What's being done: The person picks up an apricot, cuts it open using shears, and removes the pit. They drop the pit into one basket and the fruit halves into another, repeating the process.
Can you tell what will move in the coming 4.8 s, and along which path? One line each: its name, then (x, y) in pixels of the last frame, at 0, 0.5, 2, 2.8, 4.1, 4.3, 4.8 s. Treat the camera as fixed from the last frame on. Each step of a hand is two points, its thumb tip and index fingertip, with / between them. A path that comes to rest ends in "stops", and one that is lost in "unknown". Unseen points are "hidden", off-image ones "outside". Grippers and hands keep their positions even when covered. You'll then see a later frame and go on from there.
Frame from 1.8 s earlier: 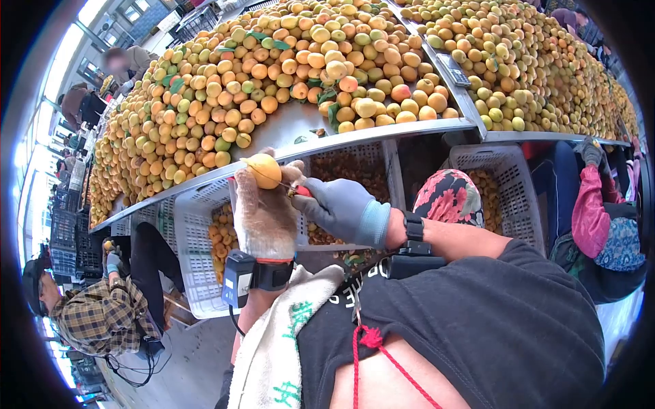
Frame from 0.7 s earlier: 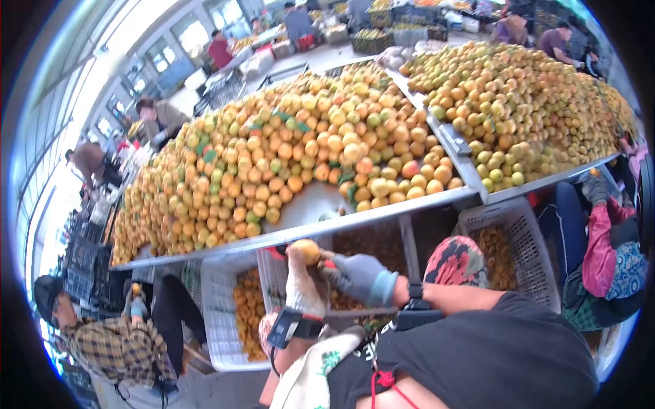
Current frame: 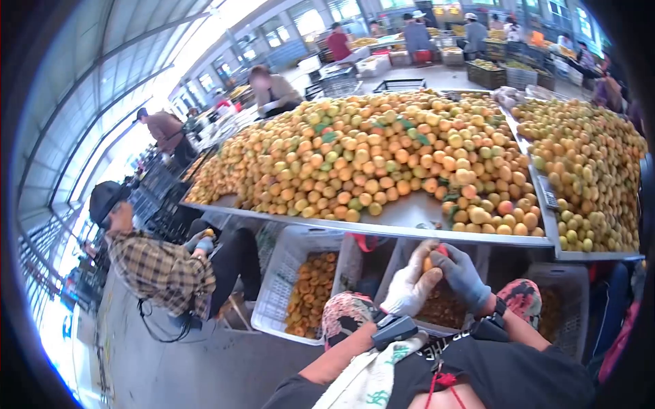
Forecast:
red-handled curved knife: (440, 246) (431, 238) (380, 270) (393, 245) (388, 271) (403, 284) (419, 297)
apricot: (429, 263) (413, 259) (385, 315) (193, 274) (182, 297) (192, 297) (261, 303)
left hand: (437, 272)/(430, 245) (389, 248)/(408, 250) (379, 275)/(391, 298) (192, 271)/(191, 275) (175, 292)/(179, 292) (184, 291)/(191, 290) (232, 282)/(235, 292)
right hand: (431, 256)/(426, 255) (422, 257)/(426, 254) (385, 295)/(384, 281) (386, 260)/(385, 263) (395, 285)/(398, 288) (412, 293)/(417, 292) (427, 306)/(432, 299)

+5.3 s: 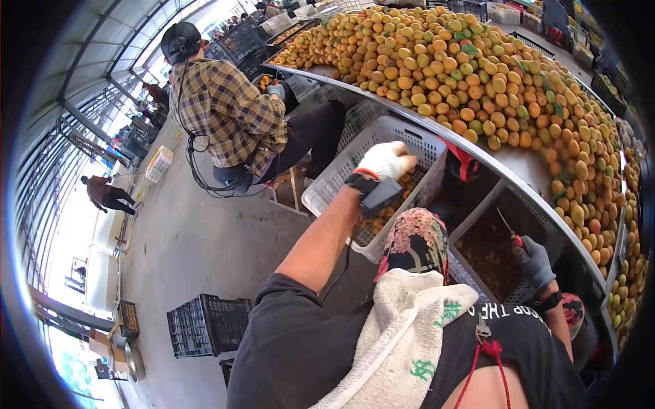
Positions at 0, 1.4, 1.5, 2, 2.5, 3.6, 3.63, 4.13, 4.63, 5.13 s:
red-handled curved knife: (514, 235) (561, 217) (562, 217) (569, 213) (559, 223) (553, 225) (553, 224) (567, 224) (552, 221) (548, 221)
apricot: hidden hidden hidden (549, 197) (545, 212) (545, 228) (545, 227) (551, 211) stops
left hand: (413, 160)/(406, 158) (548, 162)/(560, 155) (550, 164)/(560, 157) (555, 203)/(552, 189) (548, 215)/(548, 201) (546, 240)/(552, 211) (546, 240)/(552, 211) (557, 214)/(553, 193) (560, 207)/(555, 187) (551, 189)/(556, 189)
right hand: (516, 250)/(518, 248) (560, 232)/(563, 232) (562, 232)/(564, 232) (569, 229)/(565, 227) (559, 245)/(557, 241) (553, 244)/(547, 247) (552, 243)/(545, 247) (568, 239)/(552, 251) (553, 238)/(543, 246) (547, 237)/(544, 244)

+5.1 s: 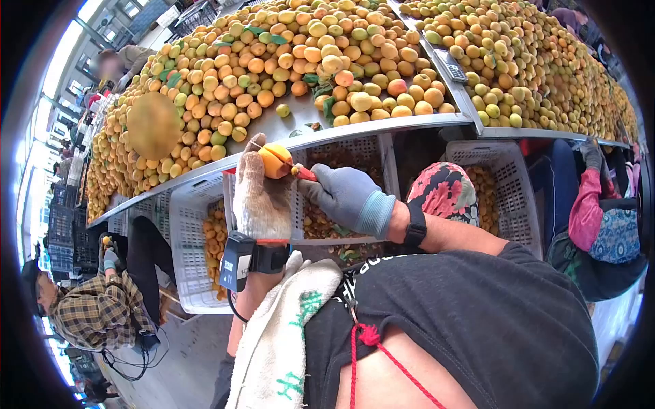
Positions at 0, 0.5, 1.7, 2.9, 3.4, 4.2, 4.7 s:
red-handled curved knife: (293, 169) (294, 173) (243, 202) (265, 150) (245, 195) (253, 182) (255, 179)
apricot: (274, 161) (265, 168) (210, 197) (257, 200) (264, 214) (266, 212) (286, 235)
left hand: (245, 157)/(265, 140) (255, 166)/(260, 158) (195, 205)/(225, 189) (228, 195)/(256, 190) (232, 200)/(266, 195) (229, 200)/(262, 190) (255, 191)/(276, 185)
right hand: (300, 187)/(318, 185) (303, 189)/(309, 182) (259, 221)/(269, 204) (268, 189)/(262, 183) (270, 222)/(261, 197) (280, 197)/(282, 176) (271, 217)/(263, 193)

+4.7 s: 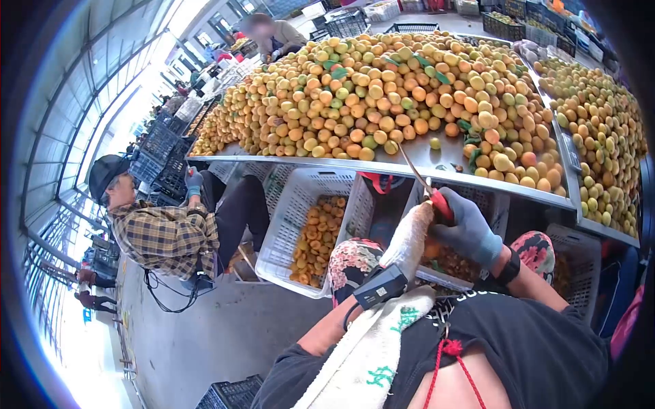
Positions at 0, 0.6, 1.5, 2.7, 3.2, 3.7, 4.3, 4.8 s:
red-handled curved knife: (429, 191) (472, 183) (479, 169) (448, 186) stops
apricot: (431, 245) (300, 211) hidden hidden hidden hidden hidden hidden
apricot: hidden hidden (422, 150) (433, 193) (430, 178) (439, 172) stops
left hand: (425, 200)/(437, 204) (294, 201)/(278, 200) (424, 149)/(422, 143) (435, 208)/(436, 176) (431, 185)/(432, 160) (442, 171)/(442, 163) (424, 161)/(444, 167) (440, 171)/(441, 172)
right hand: (430, 226)/(430, 205) (473, 208)/(480, 201) (484, 190)/(482, 187) (450, 203)/(452, 213) (452, 209)/(454, 213) (447, 208)/(454, 206) (451, 210)/(458, 203) (448, 208)/(452, 206)

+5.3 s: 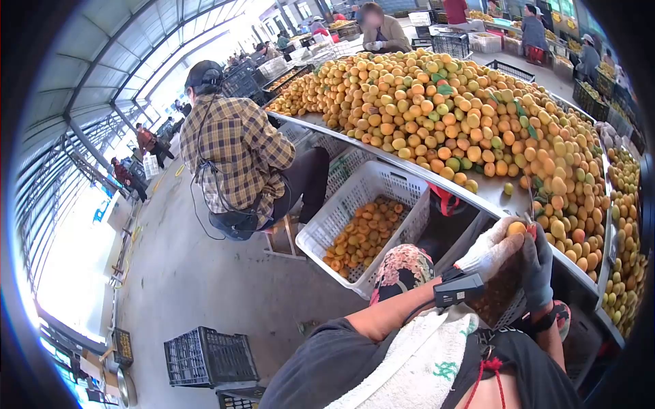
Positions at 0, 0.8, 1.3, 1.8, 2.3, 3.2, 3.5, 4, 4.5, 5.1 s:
red-handled curved knife: (530, 226) (543, 226) (532, 228) (524, 229) (496, 245) (527, 232) (526, 230) (538, 228) (531, 233) (523, 237)
apricot: (517, 231) (506, 240) (511, 242) (503, 254) (482, 271) (397, 199) hidden hidden hidden hidden
apricot: hidden hidden hidden hidden hidden hidden (497, 169) (511, 182) (516, 225) (509, 235)
left hand: (520, 238)/(524, 228) (493, 225)/(504, 241) (513, 257)/(510, 249) (508, 239)/(509, 248) (496, 245)/(495, 260) (408, 170)/(397, 171) (500, 181)/(499, 163) (512, 178)/(515, 176) (520, 227)/(519, 217) (506, 210)/(512, 228)
right hand: (528, 236)/(524, 223) (529, 240)/(528, 229) (523, 247)/(516, 244) (516, 252)/(516, 237) (499, 268)/(502, 247) (524, 251)/(526, 247) (525, 249)/(527, 243) (536, 244)/(535, 241) (531, 249)/(529, 245) (521, 252)/(520, 256)

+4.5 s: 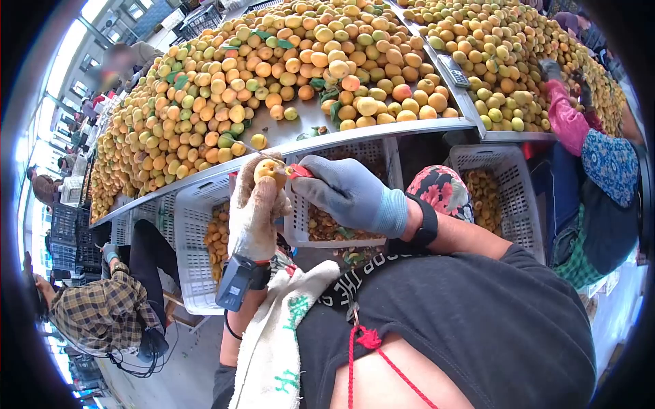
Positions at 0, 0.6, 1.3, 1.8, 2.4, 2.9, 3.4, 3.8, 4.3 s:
red-handled curved knife: (287, 168) (289, 176) (291, 173) (294, 171) (295, 165) (284, 172) (285, 148) (288, 163) (279, 173)
apricot: (269, 173) (275, 186) (269, 164) (260, 153) (277, 153) (260, 162) (280, 174) (297, 193) (295, 182)
left hand: (266, 175)/(274, 157) (243, 172)/(276, 173) (242, 159)/(268, 142) (250, 158)/(264, 138) (254, 151)/(281, 149) (258, 162)/(269, 157) (276, 174)/(289, 154) (285, 180)/(308, 186) (270, 177)/(294, 166)
right hand: (299, 186)/(301, 178) (295, 195)/(309, 192) (296, 187)/(305, 194) (298, 191)/(313, 184) (300, 180)/(301, 168) (285, 189)/(295, 188) (285, 168)/(286, 161) (288, 182)/(300, 178) (281, 202)/(291, 175)

